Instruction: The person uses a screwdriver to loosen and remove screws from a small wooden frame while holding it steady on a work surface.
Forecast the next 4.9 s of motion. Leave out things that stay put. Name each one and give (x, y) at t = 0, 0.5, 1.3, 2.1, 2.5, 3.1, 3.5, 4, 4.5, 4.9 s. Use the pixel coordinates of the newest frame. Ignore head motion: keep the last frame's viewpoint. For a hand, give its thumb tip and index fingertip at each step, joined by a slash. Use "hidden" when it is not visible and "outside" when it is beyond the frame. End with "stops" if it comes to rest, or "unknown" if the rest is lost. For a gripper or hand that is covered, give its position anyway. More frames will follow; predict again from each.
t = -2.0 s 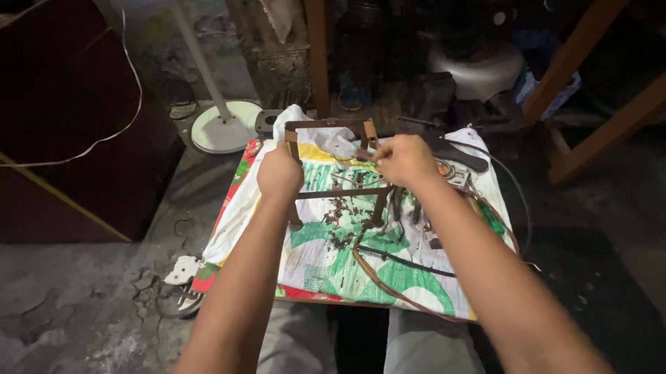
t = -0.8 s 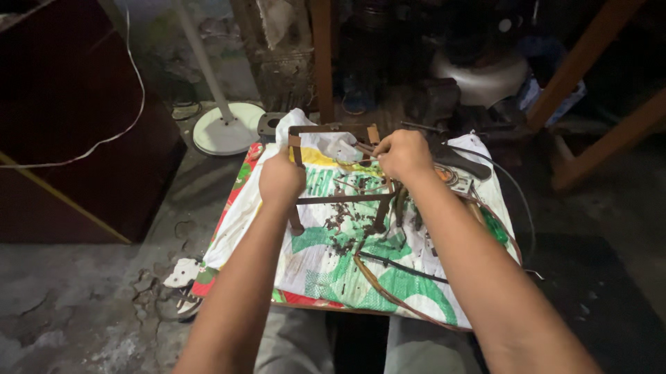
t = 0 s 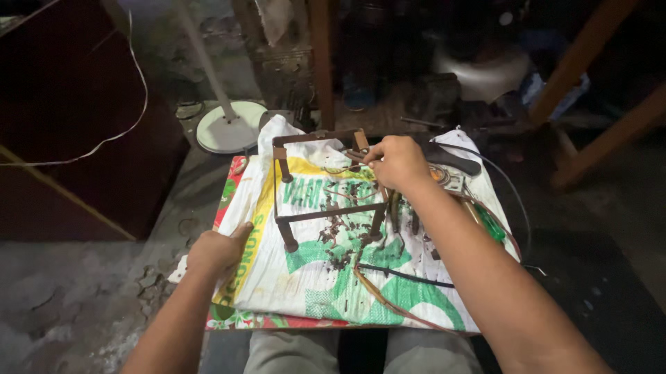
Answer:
thin flat brown hand tool: (357, 157) (359, 165) (364, 175) (362, 181) (363, 156) (362, 164) (365, 180) (363, 177) (364, 188) (358, 159)
left hand: (250, 226)/(220, 247) (292, 164)/(278, 164) (289, 165)/(285, 168) (282, 167)/(281, 167) (287, 169)/(284, 167) (292, 173)/(284, 166) (293, 171)/(283, 165) (299, 174)/(284, 165) stops
right hand: (371, 167)/(367, 160) (373, 174)/(371, 168) (377, 187)/(374, 181) (381, 190)/(374, 183) (376, 167)/(374, 159) (377, 179)/(374, 171) (382, 192)/(375, 185) (378, 185)/(372, 172) (385, 188)/(371, 182) (372, 162)/(368, 152)

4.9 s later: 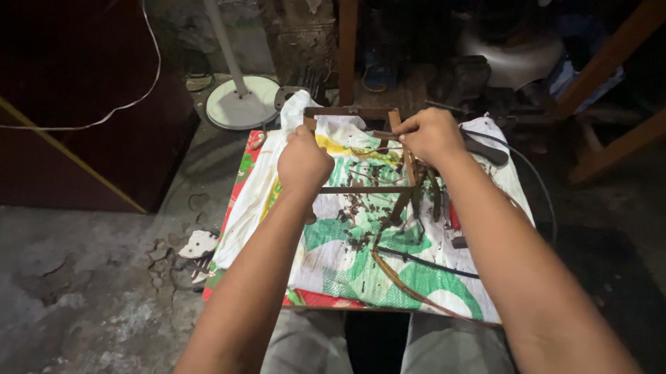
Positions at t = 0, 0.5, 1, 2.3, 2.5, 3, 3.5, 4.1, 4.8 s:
small rusty brown four-legged frame: (356, 155) (355, 154) (353, 155) (353, 155) (350, 153) (360, 145) (363, 158) (362, 143) (370, 161)
thin flat brown hand tool: (385, 135) (389, 158) (387, 169) (386, 135) (390, 164) (403, 143) (445, 121) (455, 121) (426, 152)
left hand: (322, 149)/(304, 135) (319, 154)/(306, 137) (315, 151)/(305, 135) (310, 142)/(306, 152) (307, 132)/(315, 151) (308, 116)/(311, 139) (320, 113)/(317, 142) (319, 116)/(326, 132) (342, 136)/(315, 125)
right hand: (399, 139)/(396, 129) (410, 166)/(402, 156) (408, 171)/(400, 163) (401, 138)/(396, 130) (410, 169)/(402, 160) (420, 150)/(415, 141) (456, 135)/(454, 125) (469, 138)/(463, 124) (443, 160)/(435, 151)

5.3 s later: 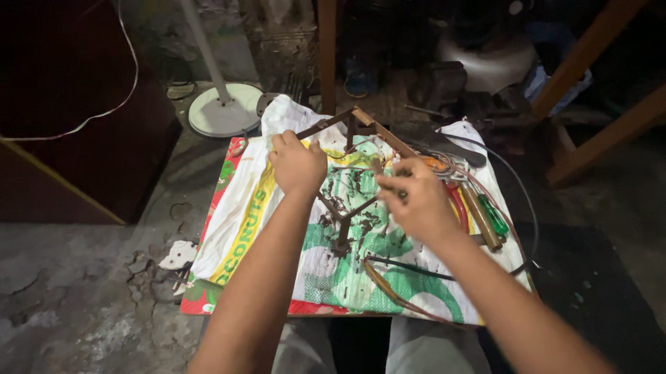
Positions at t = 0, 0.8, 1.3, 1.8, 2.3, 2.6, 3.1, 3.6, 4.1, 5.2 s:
thin flat brown hand tool: (380, 172) (410, 156) (384, 172) (382, 173) (379, 179) (379, 173) (389, 181) (412, 177) hidden (398, 171)
left hand: (317, 143)/(294, 139) (319, 147)/(295, 140) (331, 160)/(301, 126) (327, 157)/(303, 128) (313, 145)/(300, 131) (308, 144)/(302, 135) (306, 145)/(300, 135) (318, 150)/(301, 136) stops
right hand: (383, 197)/(380, 184) (416, 161)/(405, 136) (380, 185)/(384, 180) (389, 181)/(381, 177) (382, 191)/(377, 185) (376, 182)/(373, 177) (389, 197)/(384, 193) (416, 193)/(410, 184) (385, 194)/(378, 192) (399, 179)/(391, 177)

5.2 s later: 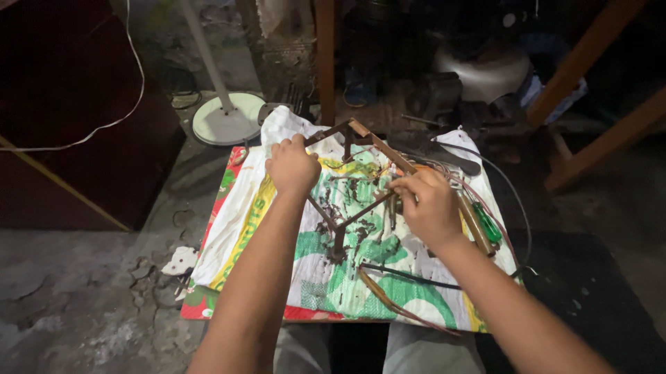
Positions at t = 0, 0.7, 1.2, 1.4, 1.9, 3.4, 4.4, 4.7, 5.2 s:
thin flat brown hand tool: (396, 181) hidden hidden hidden (348, 150) (322, 192) (313, 182) (343, 220) (349, 224)
left hand: (315, 157)/(301, 146) (315, 157)/(302, 146) (312, 157)/(301, 145) (312, 157)/(301, 146) (319, 157)/(298, 140) (293, 197)/(316, 192) (290, 198)/(302, 190) (304, 228)/(326, 224) (318, 229)/(332, 227)
right hand: (397, 189)/(389, 186) (372, 217)/(357, 212) (371, 219)/(357, 213) (375, 216)/(360, 213) (355, 153)/(348, 140) (344, 167)/(350, 166) stops

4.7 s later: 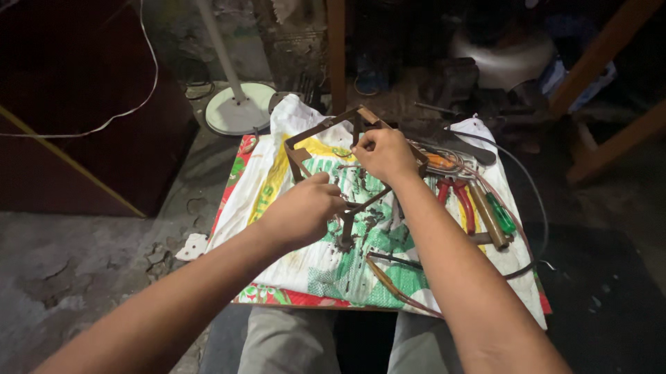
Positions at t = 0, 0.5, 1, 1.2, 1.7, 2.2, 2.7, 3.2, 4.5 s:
small rusty brown four-legged frame: (354, 164) (354, 164) (354, 163) (354, 163) (357, 162) (354, 165) (356, 167) (356, 165) (385, 141)
thin flat brown hand tool: (352, 206) (358, 210) (298, 116) (315, 131) (331, 127) (319, 137) (322, 138) (330, 124) (375, 80)
left hand: (313, 213)/(335, 210) (327, 215)/(340, 213) (285, 136)/(288, 127) (297, 133)/(301, 132) (308, 130)/(315, 128) (303, 151)/(304, 142) (305, 148)/(309, 143) (324, 131)/(324, 131) (356, 83)/(359, 75)
right hand: (354, 150)/(361, 150) (354, 149)/(361, 148) (356, 153)/(363, 152) (354, 153)/(362, 152) (358, 153)/(363, 152) (357, 157)/(361, 157) (356, 164)/(360, 161) (356, 163)/(360, 160) (373, 159)/(375, 159)

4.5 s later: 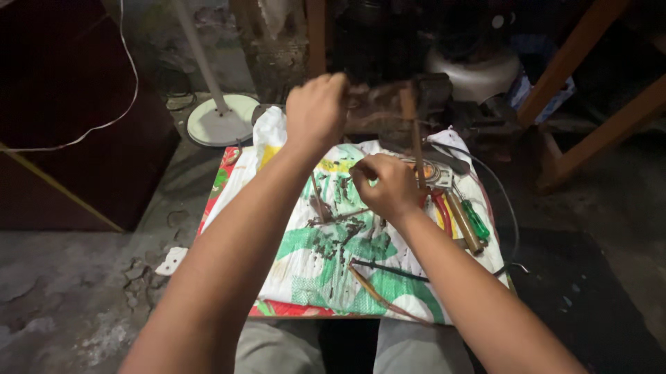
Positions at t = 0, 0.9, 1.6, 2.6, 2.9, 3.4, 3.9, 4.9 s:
small rusty brown four-legged frame: (366, 151) (352, 150) (351, 155) (352, 155) (350, 153) stops
thin flat brown hand tool: (355, 91) (371, 136) (358, 140) (396, 115) (372, 112) (377, 125) (381, 126) (377, 120)
left hand: (336, 95)/(339, 87) (346, 160)/(364, 124) (336, 149)/(347, 134) (355, 146)/(352, 128) (358, 145)/(349, 134) (352, 156)/(342, 138) (353, 154)/(337, 95) (371, 145)/(351, 115)
right hand: (354, 169)/(356, 169) (352, 170)/(345, 146) (369, 164)/(366, 147) (406, 136)/(413, 138) (384, 130)/(383, 120) (404, 130)/(400, 126) (405, 126)/(401, 124) (402, 126)/(403, 118)

